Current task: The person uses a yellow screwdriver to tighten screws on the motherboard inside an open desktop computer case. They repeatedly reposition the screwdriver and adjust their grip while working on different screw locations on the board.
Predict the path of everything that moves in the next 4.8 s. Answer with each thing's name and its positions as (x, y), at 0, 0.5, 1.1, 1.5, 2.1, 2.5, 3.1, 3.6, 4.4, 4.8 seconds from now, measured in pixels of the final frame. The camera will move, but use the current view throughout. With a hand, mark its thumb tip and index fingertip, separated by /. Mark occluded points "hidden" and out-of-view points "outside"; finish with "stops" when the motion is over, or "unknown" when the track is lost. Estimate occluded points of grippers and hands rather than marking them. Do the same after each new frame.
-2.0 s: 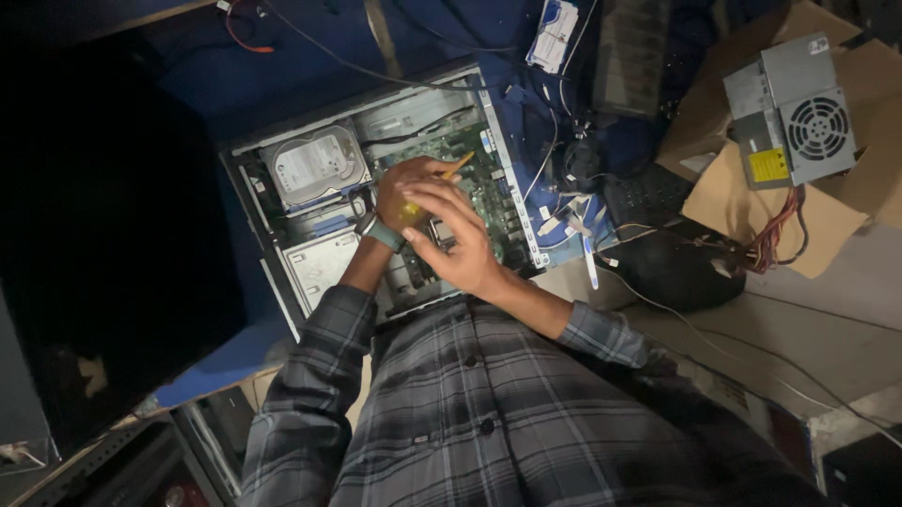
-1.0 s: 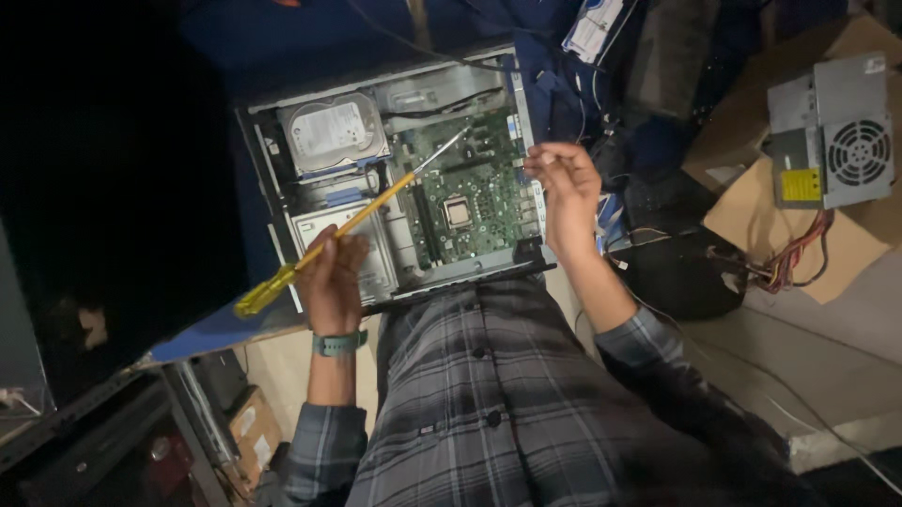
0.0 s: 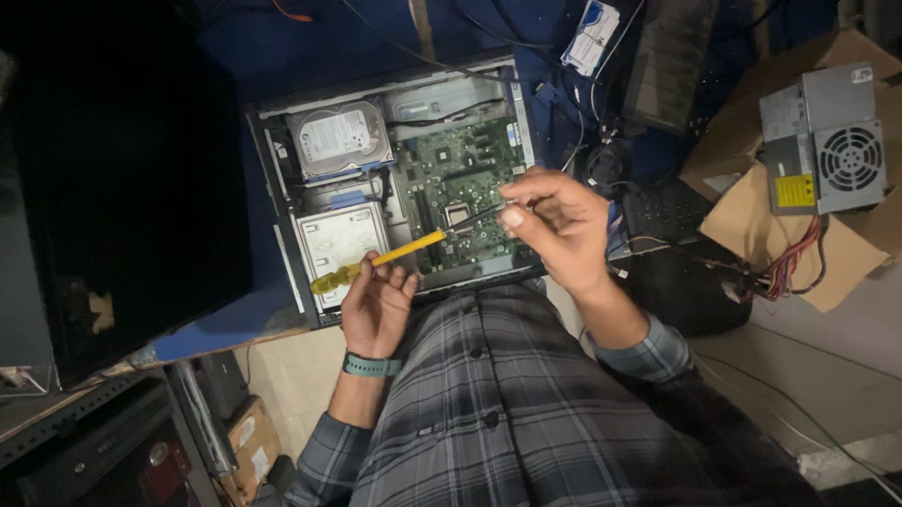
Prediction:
yellow screwdriver: (413, 246) (386, 243) (374, 279) (371, 304) (354, 303) (306, 326) (337, 373) (406, 295) (647, 134) (571, 191)
left hand: (364, 264)/(373, 258) (344, 261)/(354, 254) (329, 291)/(340, 284) (334, 307)/(337, 304) (366, 303)/(374, 291) (365, 320)/(356, 279) (371, 314)/(376, 292) (428, 328)/(422, 334) (408, 223)/(398, 198) (424, 202)/(393, 196)
right hand: (508, 215)/(506, 192) (606, 103)/(604, 98) (549, 146)/(552, 142) (548, 146)/(552, 140) (542, 223)/(545, 212) (527, 277)/(530, 262) (504, 306)/(507, 292) (487, 320)/(482, 310) (618, 156)/(620, 159) (544, 207)/(562, 221)

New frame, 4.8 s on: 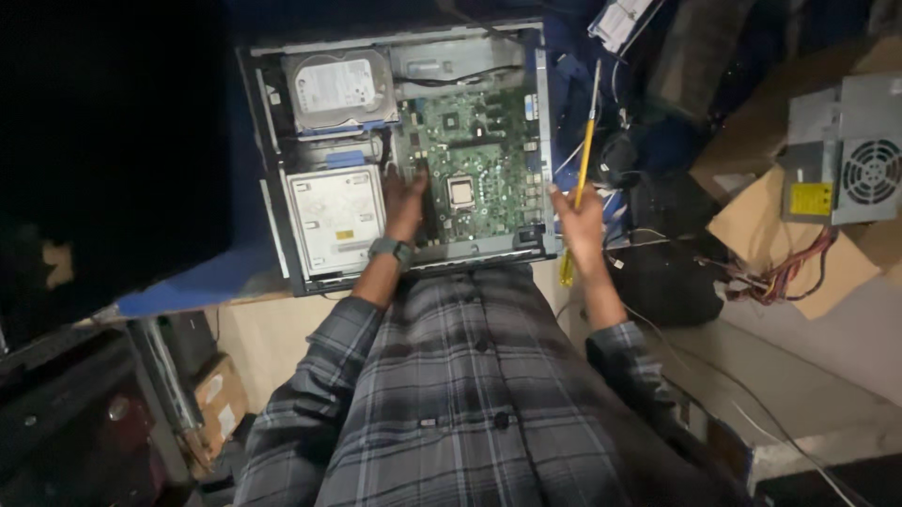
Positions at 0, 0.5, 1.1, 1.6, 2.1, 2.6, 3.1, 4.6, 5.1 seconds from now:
yellow screwdriver: (582, 175) (571, 175) stops
left hand: (425, 170)/(391, 160) (424, 165)/(407, 154) (425, 163)/(404, 153) (425, 164)/(402, 148) (432, 160)/(400, 130) (420, 149)/(397, 127) (425, 156)/(420, 134) (423, 167)/(402, 157) (426, 175)/(406, 155)
right hand: (552, 189)/(569, 205) (547, 187)/(556, 207) (546, 185)/(553, 205) stops

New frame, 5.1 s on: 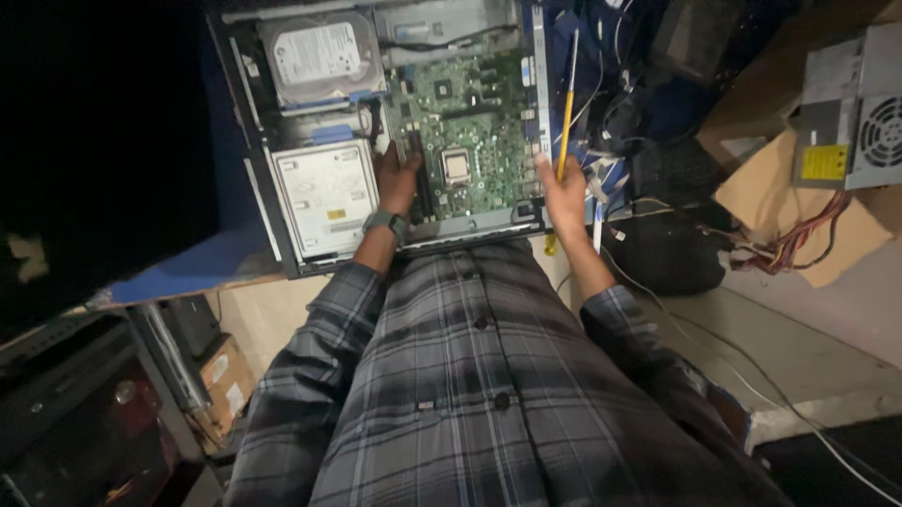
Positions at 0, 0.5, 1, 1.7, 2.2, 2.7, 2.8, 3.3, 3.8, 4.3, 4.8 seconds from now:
yellow screwdriver: (564, 144) (562, 140) (563, 140) (561, 146) (562, 148) (560, 154) (560, 150) (561, 147) (561, 148) (564, 145) (576, 173)
left hand: (420, 148)/(397, 127) (420, 150)/(403, 128) (313, 187)/(258, 153) (311, 199)/(272, 175) (306, 193)/(262, 177) (289, 183)/(265, 195) (286, 182)/(266, 194) (286, 183)/(248, 184) (284, 182)/(248, 177) (285, 182)/(249, 176) (432, 210)/(428, 175)
right hand: (538, 158)/(550, 171) (531, 165)/(550, 170) (529, 164)/(546, 167) (534, 167)/(546, 166) (533, 163)/(547, 166) (531, 165)/(545, 164) (531, 165)/(545, 165) (531, 165)/(544, 167) (531, 168)/(546, 171) (530, 166)/(546, 171) (574, 170)/(566, 147)

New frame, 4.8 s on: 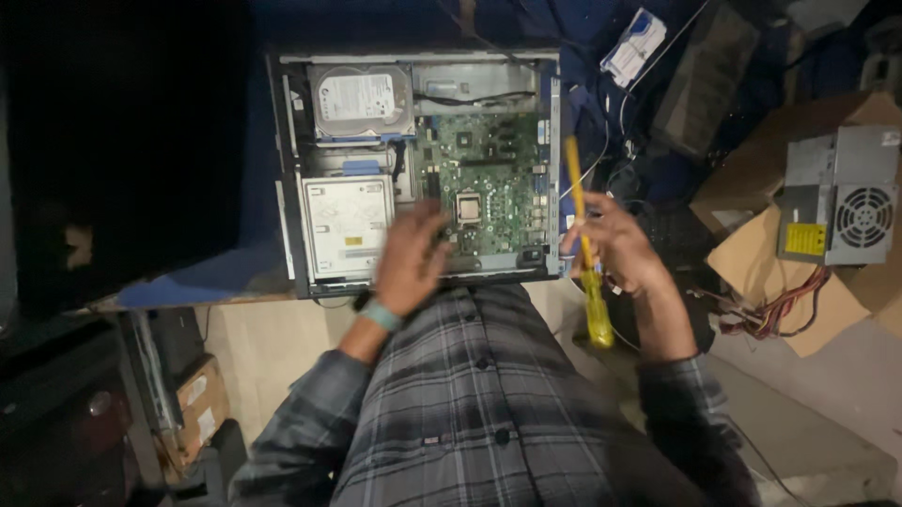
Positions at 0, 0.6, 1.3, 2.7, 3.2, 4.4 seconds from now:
yellow screwdriver: (582, 225) (505, 245) (502, 246) (495, 140) (498, 145) (490, 137)
left hand: (446, 245)/(446, 213) (490, 252)/(491, 201) (487, 247)/(487, 201) (474, 161)/(473, 141) (474, 157)/(481, 150) (470, 159)/(466, 147)
right hand: (581, 222)/(574, 201) (493, 246)/(491, 222) (491, 242)/(491, 217) (525, 117)/(510, 121) (526, 128)/(513, 140) (470, 140)/(482, 156)

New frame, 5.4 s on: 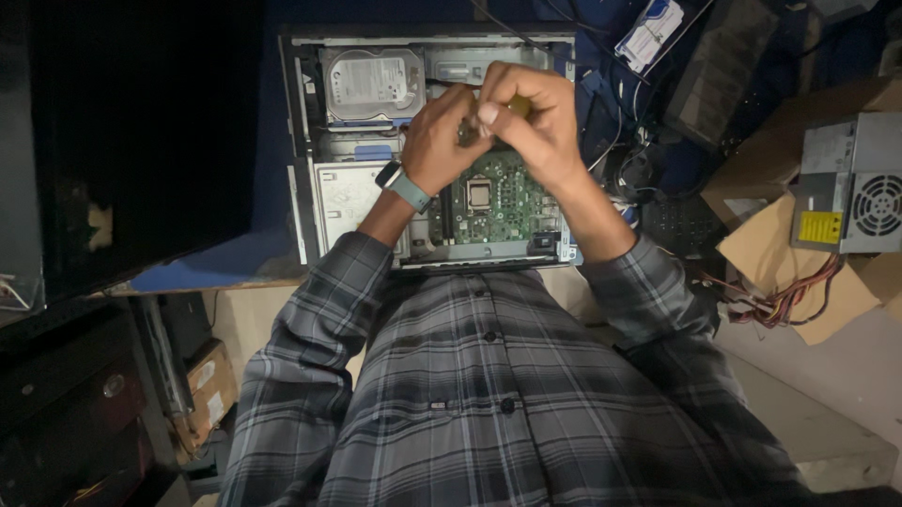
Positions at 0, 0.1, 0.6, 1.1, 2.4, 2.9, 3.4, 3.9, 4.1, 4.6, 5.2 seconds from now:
left hand: (493, 133)/(474, 120) (490, 132)/(472, 118) (500, 139)/(485, 119) (524, 147)/(516, 130) (516, 136)/(509, 126) (513, 123)/(504, 112) (518, 130)/(507, 135) (520, 130)/(510, 125) (511, 124)/(502, 106) (508, 130)/(503, 129) (516, 123)/(513, 115)
right hand: (485, 111)/(496, 124) (490, 113)/(503, 121) (505, 95)/(529, 132) (469, 127)/(518, 145) (476, 136)/(513, 151) (468, 121)/(486, 117) (473, 140)/(514, 146) (469, 122)/(489, 119) (460, 104)/(487, 122) (463, 133)/(494, 142) (482, 107)/(500, 136)

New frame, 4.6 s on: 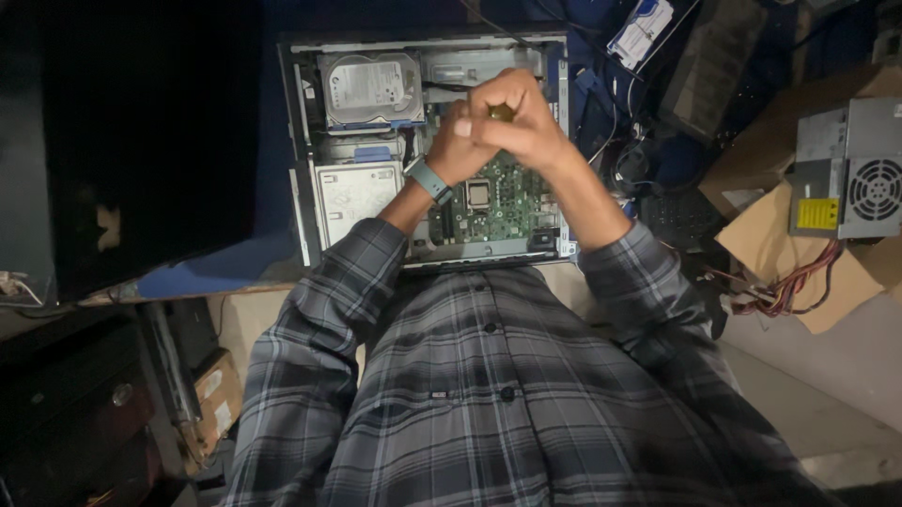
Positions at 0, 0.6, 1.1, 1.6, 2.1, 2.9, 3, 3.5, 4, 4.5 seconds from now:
yellow screwdriver: (499, 115) (513, 117) (497, 102) (481, 99) (467, 103) (466, 101) (462, 101) (479, 109) (484, 93) (476, 94)
left hand: (505, 128)/(500, 127) (512, 121)/(509, 113) (502, 115)/(499, 93) (502, 98)/(503, 67) (505, 113)/(503, 90) (498, 97)/(493, 92) (495, 93)/(490, 87) (505, 114)/(502, 94) (505, 96)/(509, 70) (496, 107)/(497, 99)
right hand: (461, 129)/(491, 137) (478, 103)/(496, 131) (468, 90)/(478, 117) (458, 86)/(471, 111) (442, 101)/(471, 128) (436, 101)/(460, 119) (427, 106)/(461, 120) (455, 103)/(466, 107) (474, 90)/(479, 75) (463, 112)/(494, 87)

